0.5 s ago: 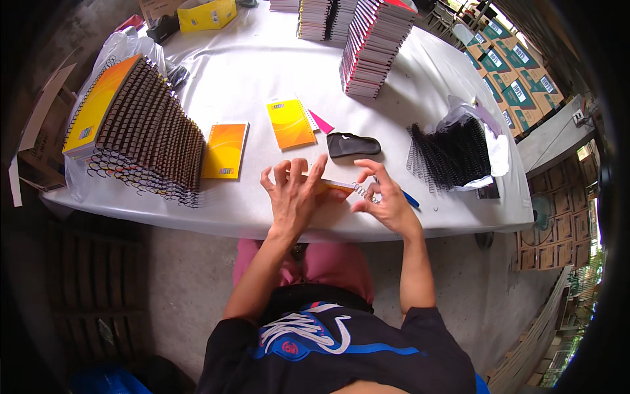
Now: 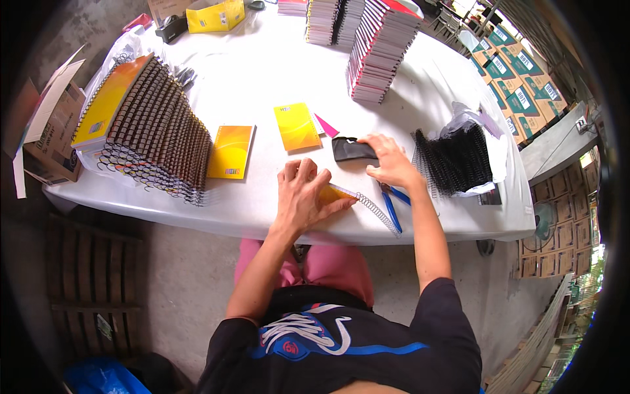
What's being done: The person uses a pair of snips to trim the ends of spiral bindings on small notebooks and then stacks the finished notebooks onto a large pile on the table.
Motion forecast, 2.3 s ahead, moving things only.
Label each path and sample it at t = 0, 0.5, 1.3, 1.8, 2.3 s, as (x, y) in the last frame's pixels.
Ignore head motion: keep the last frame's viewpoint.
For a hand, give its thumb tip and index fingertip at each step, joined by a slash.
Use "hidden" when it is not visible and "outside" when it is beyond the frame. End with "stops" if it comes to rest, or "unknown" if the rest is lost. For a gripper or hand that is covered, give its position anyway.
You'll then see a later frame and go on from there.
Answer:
black rubber pad: (354, 150) (369, 193) (365, 183) (348, 173) (339, 165)
black spiral binding coil: (375, 209) (371, 206) (365, 200) (352, 193) (347, 191)
left hand: (349, 202)/(328, 179) (346, 203)/(326, 185) (343, 198)/(319, 171) (344, 200)/(311, 159) (343, 195)/(303, 151)
right hand: (375, 157)/(366, 141) (375, 190)/(358, 184) (368, 184)/(353, 172) (361, 180)/(343, 167) (351, 173)/(334, 161)

